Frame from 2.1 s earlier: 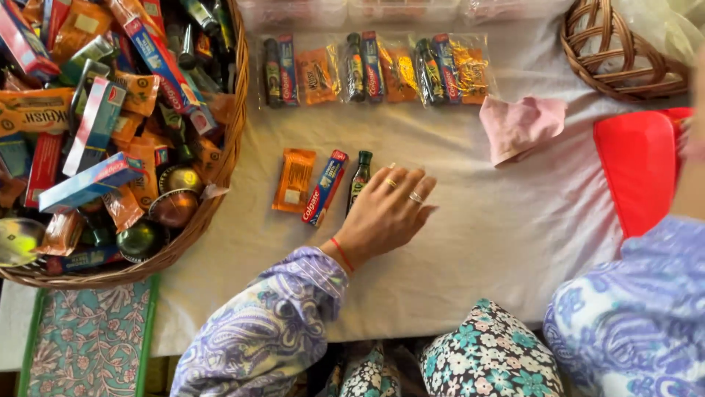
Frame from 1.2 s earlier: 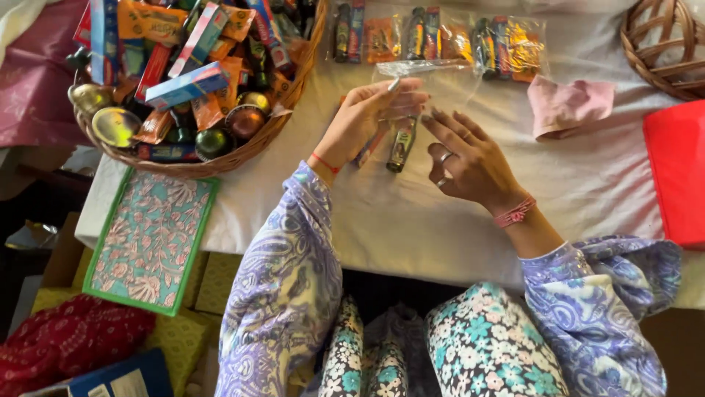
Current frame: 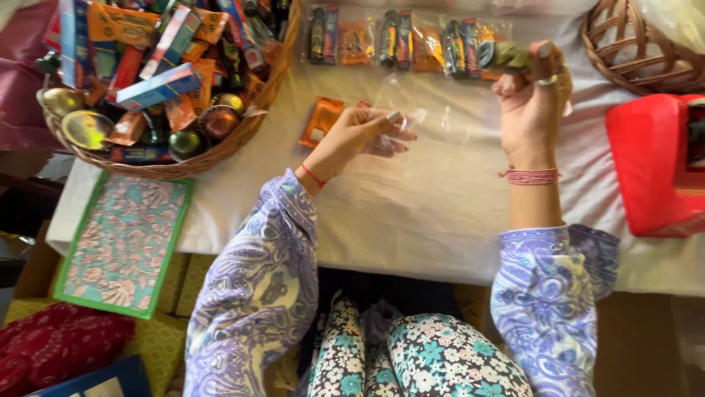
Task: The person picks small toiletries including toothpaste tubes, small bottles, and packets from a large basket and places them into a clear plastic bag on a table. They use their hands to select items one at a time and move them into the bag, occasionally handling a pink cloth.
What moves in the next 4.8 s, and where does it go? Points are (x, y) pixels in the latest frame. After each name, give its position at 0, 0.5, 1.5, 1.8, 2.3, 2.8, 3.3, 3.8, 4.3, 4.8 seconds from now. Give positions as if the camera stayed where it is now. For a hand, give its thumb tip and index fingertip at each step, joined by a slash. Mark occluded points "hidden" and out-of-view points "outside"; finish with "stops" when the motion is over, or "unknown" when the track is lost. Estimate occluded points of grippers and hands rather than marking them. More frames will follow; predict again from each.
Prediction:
clear plastic bag: (424, 119) (424, 132) (386, 123) (353, 100) (392, 132) (406, 134) (406, 147) (409, 153) (409, 156) (402, 152)
small dark bottle with green cap: (507, 56) (459, 98) (352, 139) (326, 117) (358, 145) (369, 150) (371, 157) (371, 161) stops
blue and red Colgate toothpaste box: (362, 107) (362, 107) (362, 107) (362, 107) (424, 100) (450, 58) (443, 91) (436, 107) (429, 104) (409, 129)
left hand: (388, 110)/(404, 115) (398, 129)/(415, 117) (371, 99)/(384, 95) (316, 63)/(336, 53) (366, 96)/(386, 94) (383, 106)/(398, 96) (393, 121)/(406, 106) (395, 121)/(411, 122) stops
right hand: (533, 54)/(533, 52) (488, 62)/(515, 52) (439, 95)/(402, 93) (375, 139)/(376, 100) (431, 111)/(438, 93) (491, 67)/(500, 53) (482, 69)/(483, 54) (465, 78)/(474, 61) (468, 80)/(484, 70) (426, 101)/(455, 87)

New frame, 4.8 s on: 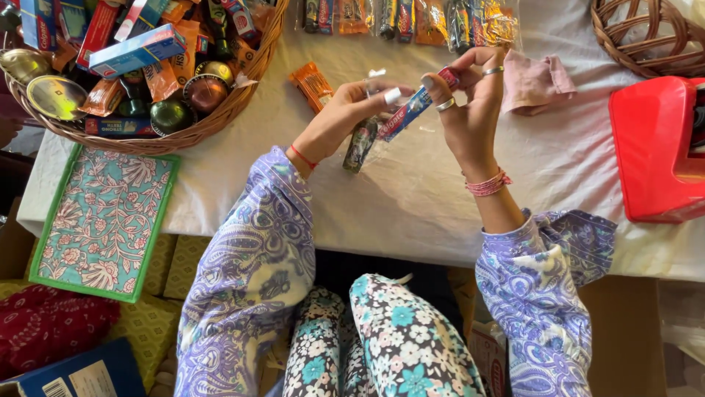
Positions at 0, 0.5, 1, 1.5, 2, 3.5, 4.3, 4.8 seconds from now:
clear plastic bag: (399, 132) (396, 122) (406, 104) (327, 28) (379, 75) (400, 106) (400, 102) (401, 108)
small dark bottle with green cap: (360, 143) (358, 125) (368, 110) (295, 60) (338, 86) (364, 111) (364, 108) (362, 113)
blue and red Colgate toothpaste box: (418, 105) (386, 122) (397, 104) (308, 32) (359, 77) (384, 111) stops
orange Khush packet: (312, 86) (312, 86) (312, 86) (328, 113) (458, 68) (408, 122) (414, 123) (410, 128)
left hand: (393, 96)/(408, 94) (385, 86)/(393, 70) (387, 110)/(398, 105) (304, 40)/(307, 22) (361, 75)/(365, 60) (390, 109)/(393, 92) (363, 71)/(383, 73) (359, 69)/(367, 60)
right hand: (429, 77)/(461, 62) (409, 102)/(410, 84) (434, 78)/(445, 51) (335, 134)/(329, 90) (473, 75)/(472, 53) (461, 80)/(452, 53) (449, 85)/(443, 81) (449, 84)/(476, 69)

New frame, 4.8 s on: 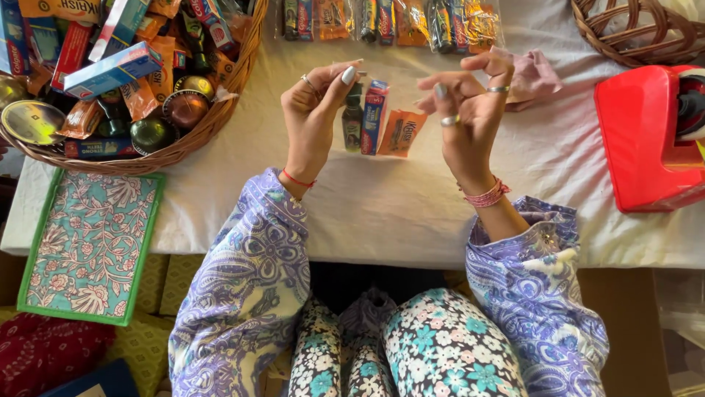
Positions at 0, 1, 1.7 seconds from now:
right hand: (438, 87)/(463, 70) (435, 94)/(431, 63) (443, 85)/(439, 65)

